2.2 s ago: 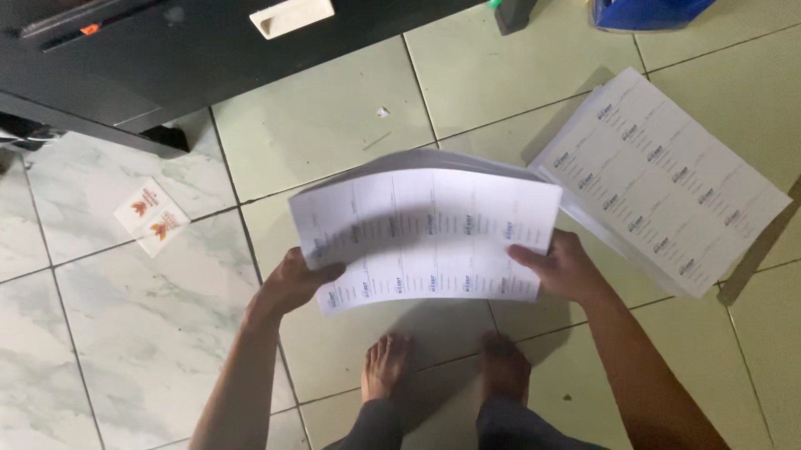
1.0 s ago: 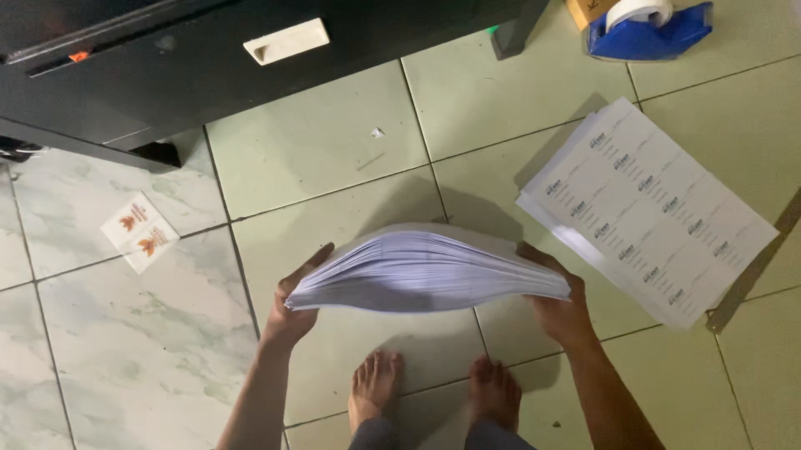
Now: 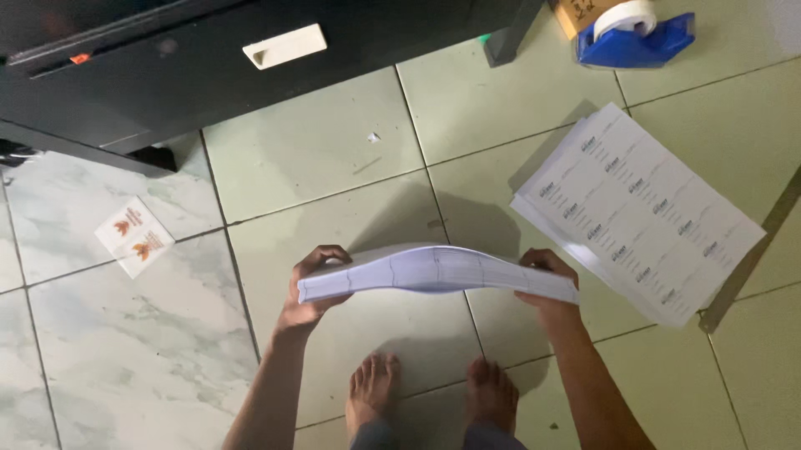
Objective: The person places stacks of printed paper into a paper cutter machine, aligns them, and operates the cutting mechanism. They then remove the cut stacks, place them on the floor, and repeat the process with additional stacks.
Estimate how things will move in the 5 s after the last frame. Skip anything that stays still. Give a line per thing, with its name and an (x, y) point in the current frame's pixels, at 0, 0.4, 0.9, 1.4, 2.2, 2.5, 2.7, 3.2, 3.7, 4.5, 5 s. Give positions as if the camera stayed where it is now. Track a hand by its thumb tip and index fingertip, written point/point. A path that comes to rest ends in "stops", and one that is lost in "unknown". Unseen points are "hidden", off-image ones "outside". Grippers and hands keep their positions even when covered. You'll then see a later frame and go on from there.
stack of printed white paper: (436, 270) (429, 262) (403, 267) (412, 247) (448, 261) (449, 246) (458, 259) (445, 264) (451, 266) (446, 257) (449, 263)
left hand: (357, 298)/(344, 260) (355, 294)/(350, 274) (362, 295)/(354, 260) (349, 257)/(337, 213) (397, 292)/(377, 258) (400, 276)/(381, 255) (403, 286)/(384, 261) (403, 301)/(389, 265) (396, 310)/(375, 261) (395, 285)/(376, 266) (393, 295)/(377, 268)
right hand: (511, 297)/(526, 266) (439, 330)/(471, 197) (430, 285)/(408, 262) (498, 282)/(509, 255) (480, 301)/(521, 236) (488, 275)/(509, 243) (492, 288)/(509, 271) (472, 341)/(505, 231) (505, 316)/(525, 233) (484, 285)/(504, 260) (489, 286)/(508, 264)

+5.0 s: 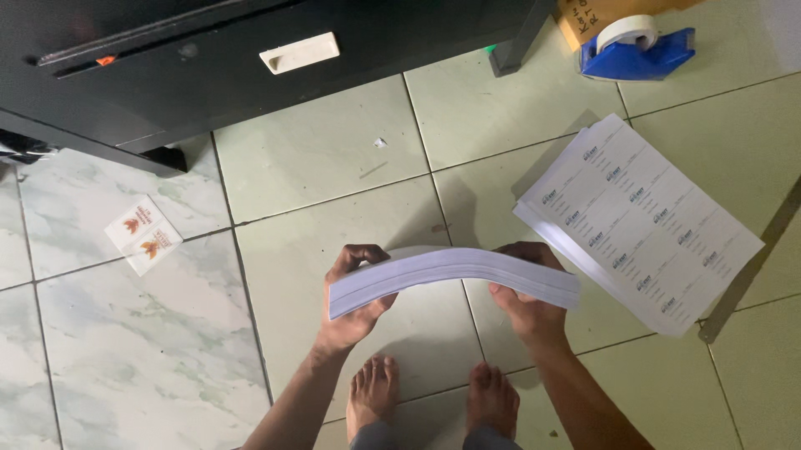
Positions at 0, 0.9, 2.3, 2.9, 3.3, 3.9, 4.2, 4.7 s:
stack of printed white paper: (453, 265) (463, 241) hidden hidden hidden hidden hidden hidden
left hand: (398, 294)/(382, 268) (383, 279)/(394, 255) unknown
right hand: (491, 288)/(511, 267) (553, 267)/(559, 253) unknown

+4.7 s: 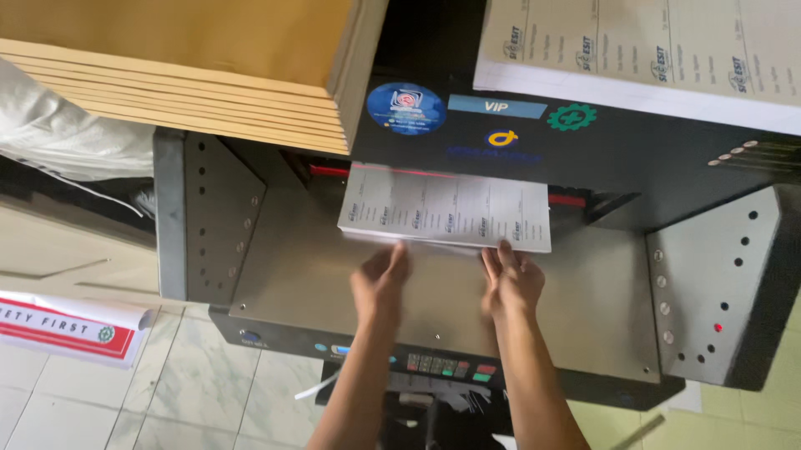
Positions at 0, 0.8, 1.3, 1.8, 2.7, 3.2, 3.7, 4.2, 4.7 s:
left hand: (404, 251)/(391, 255) (380, 250)/(337, 196) (378, 261)/(340, 206) (351, 177)/(339, 188) (380, 261)/(378, 232) (390, 249)/(387, 234) (384, 249)/(386, 233) (397, 251)/(396, 227) (404, 251)/(401, 228)
right hand: (504, 254)/(510, 258) (516, 269)/(561, 231) (523, 268)/(566, 231) (577, 235)/(559, 218) (514, 278)/(528, 253) (511, 262)/(511, 251) (511, 261)/(512, 250) (500, 261)/(502, 246) (502, 258)/(500, 244)

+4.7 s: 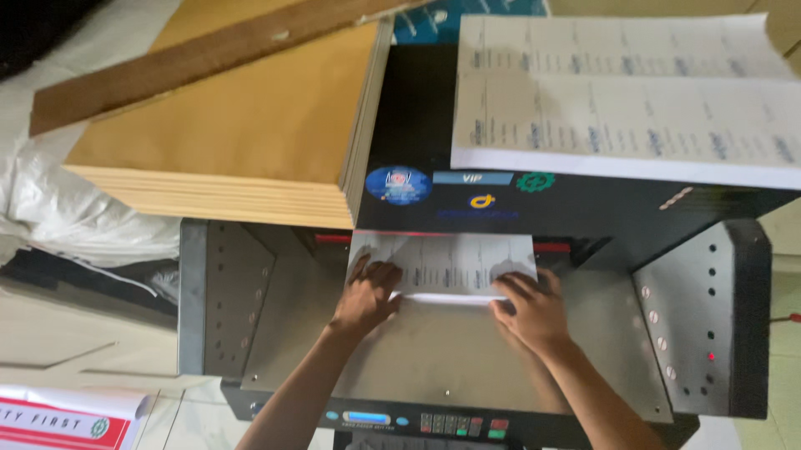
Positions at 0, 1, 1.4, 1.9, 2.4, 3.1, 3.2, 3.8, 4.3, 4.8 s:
stack of printed white paper: (443, 266) (443, 272) (444, 279) (432, 283) (434, 279) (442, 264) stops
left hand: (407, 305)/(402, 283) (406, 301)/(399, 283) (405, 303)/(399, 284) (396, 289)/(397, 283) (404, 302)/(397, 287) (410, 303)/(405, 280) (407, 303)/(404, 280) (410, 321)/(387, 277) (259, 421)/(234, 400) (259, 413)/(246, 396)
right hand: (499, 305)/(496, 292) (495, 306)/(498, 293) (493, 307)/(496, 293) (490, 309)/(489, 302) (494, 307)/(500, 291) (497, 301)/(496, 286) (499, 302)/(497, 288) (503, 323)/(519, 299) outside/(696, 435) outside/(654, 434)

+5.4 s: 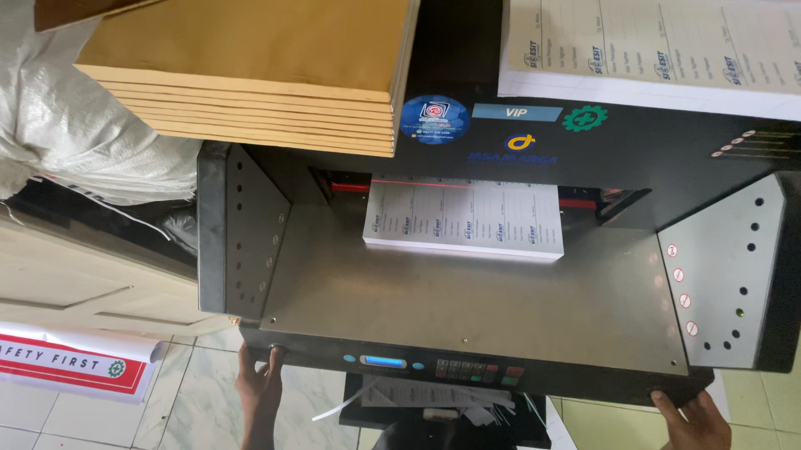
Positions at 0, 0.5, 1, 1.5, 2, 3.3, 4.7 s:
left hand: (276, 356)/(257, 342) (279, 356)/(257, 343) (277, 356)/(257, 342) (278, 356)/(258, 344) (277, 356)/(258, 343) (273, 357)/(265, 343) (346, 348)/(340, 299)
right hand: (655, 399)/(679, 383) (655, 399)/(680, 383) (656, 399)/(676, 383) (657, 397)/(678, 386) (656, 399)/(679, 382) (685, 392)/(685, 405) unknown

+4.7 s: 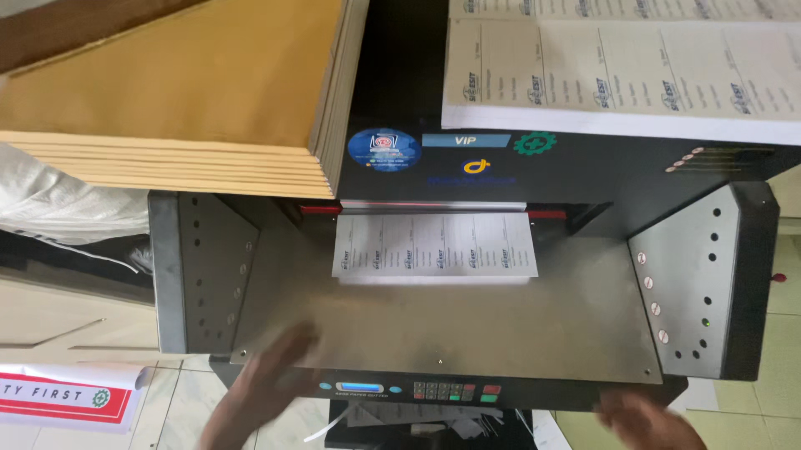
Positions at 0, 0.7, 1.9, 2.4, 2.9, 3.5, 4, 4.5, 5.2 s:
stack of printed white paper: (434, 246) (436, 289) (426, 312) (447, 297) (448, 304) (448, 299) (449, 302) (448, 325) (446, 324)
left hand: (316, 380)/(309, 328) (349, 288)/(334, 277) (365, 325)/(356, 295) (367, 320)/(354, 304) (362, 330)/(356, 306) (340, 327)/(328, 294) (334, 325)/(334, 331) (337, 326)/(328, 335) (338, 328)/(337, 340)

